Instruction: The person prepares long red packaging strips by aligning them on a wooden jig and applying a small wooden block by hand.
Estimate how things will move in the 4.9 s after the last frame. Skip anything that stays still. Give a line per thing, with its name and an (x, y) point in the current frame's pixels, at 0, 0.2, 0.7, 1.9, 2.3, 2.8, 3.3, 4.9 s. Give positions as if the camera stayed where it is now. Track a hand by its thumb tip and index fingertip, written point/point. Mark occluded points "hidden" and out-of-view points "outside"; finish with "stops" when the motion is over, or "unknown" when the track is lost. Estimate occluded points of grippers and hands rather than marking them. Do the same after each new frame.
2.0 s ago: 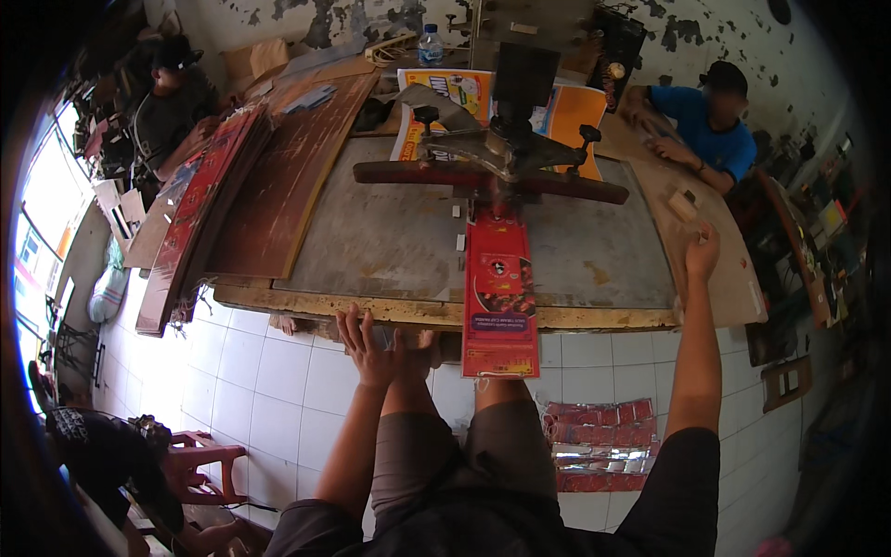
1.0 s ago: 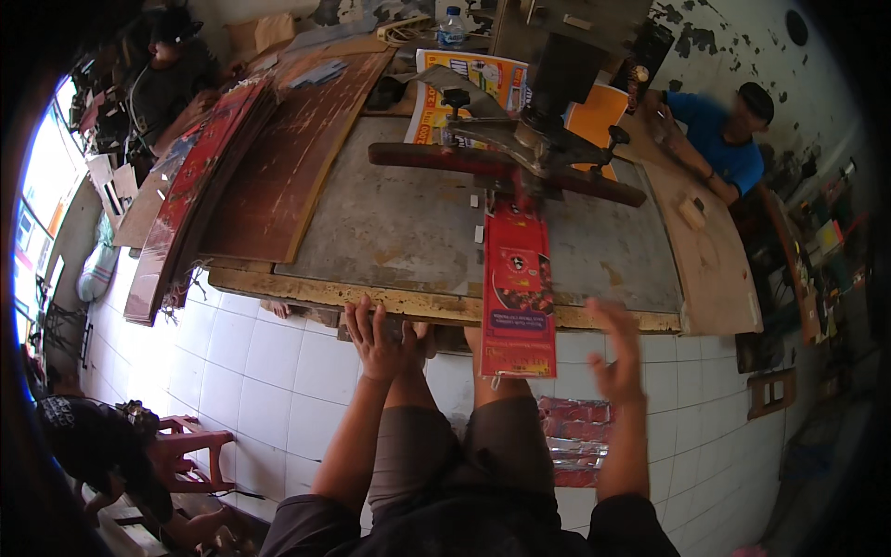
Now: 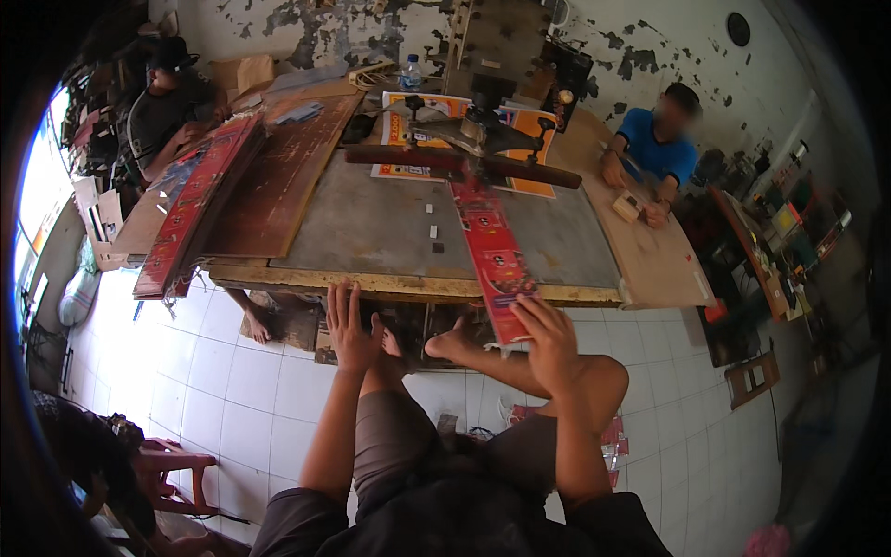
long red packaging strip: (490, 251) (534, 270) (680, 428) hidden hidden hidden hidden hidden
long red packaging strip: (191, 198) (191, 198) (191, 198) (191, 198) (191, 198) (197, 192) (139, 189) (624, 350)
left hand: (372, 318)/(353, 285) (369, 319)/(353, 286) (367, 312)/(348, 286) (237, 306)/(220, 279) (161, 306)/(145, 283) (151, 293)/(146, 282) (78, 216)/(77, 207) (435, 283)/(432, 252)
right hand: (537, 335)/(518, 306) (603, 365)/(590, 341) (805, 465)/(813, 456) (578, 359)/(589, 345) (537, 317)/(558, 295) (538, 321)/(554, 298) (538, 321)/(554, 297) (726, 450)/(738, 431)

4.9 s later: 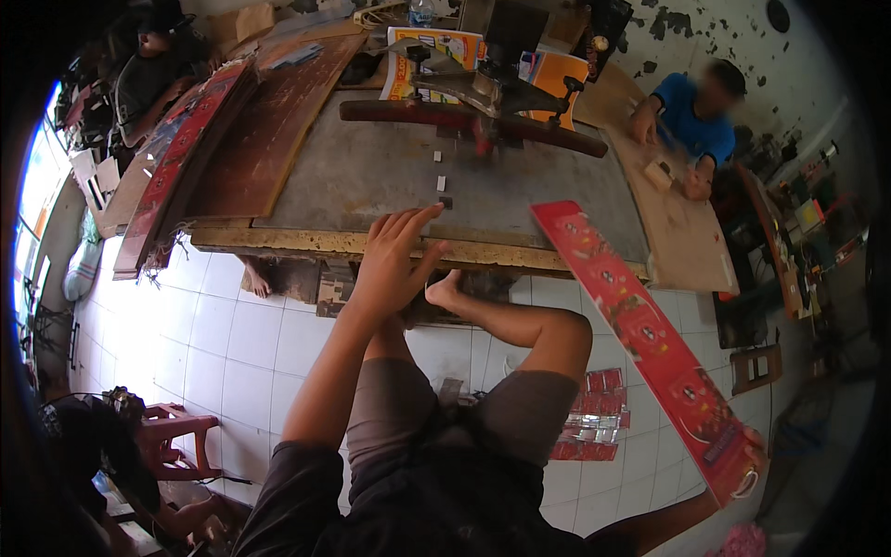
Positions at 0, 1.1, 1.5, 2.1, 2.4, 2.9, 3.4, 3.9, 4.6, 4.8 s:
long red packaging strip: (647, 338) (479, 291) (475, 289) (476, 293) stops
left hand: (440, 245)/(438, 208) (455, 271)/(455, 235) (455, 276)/(451, 237) (448, 261)/(453, 231) (449, 263)/(451, 232) (450, 261)/(454, 231) (451, 259)/(455, 229) stops
right hand: (733, 466)/(748, 448) (506, 447)/(508, 432) (557, 336)/(554, 311) (502, 240)/(508, 209) stops

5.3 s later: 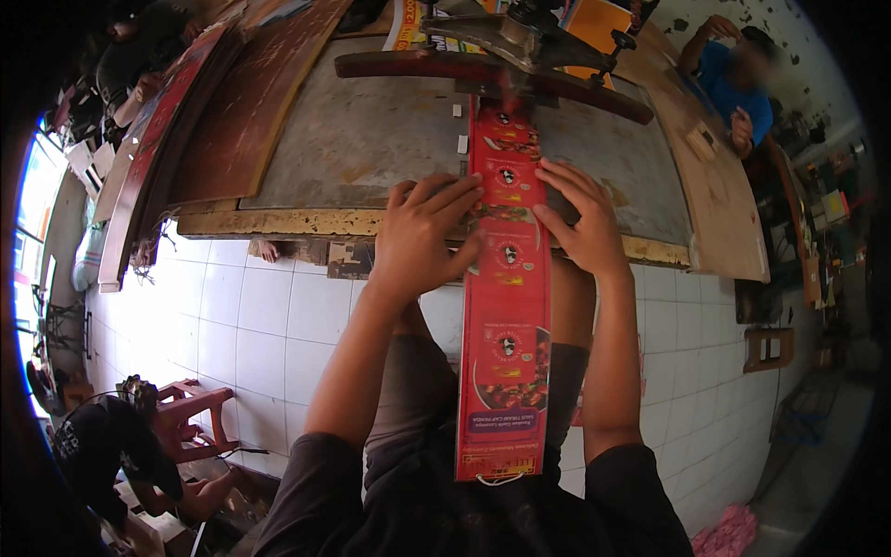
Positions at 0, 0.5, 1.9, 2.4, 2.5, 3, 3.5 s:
long red packaging strip: (508, 273) (509, 272) (497, 271) (485, 276) (481, 273) (477, 261) (481, 260)
left hand: (476, 234)/(477, 193) (474, 235)/(475, 191) (444, 254)/(457, 211) (446, 248)/(440, 222) (440, 247)/(441, 223) (437, 247)/(436, 212) (451, 247)/(441, 203)

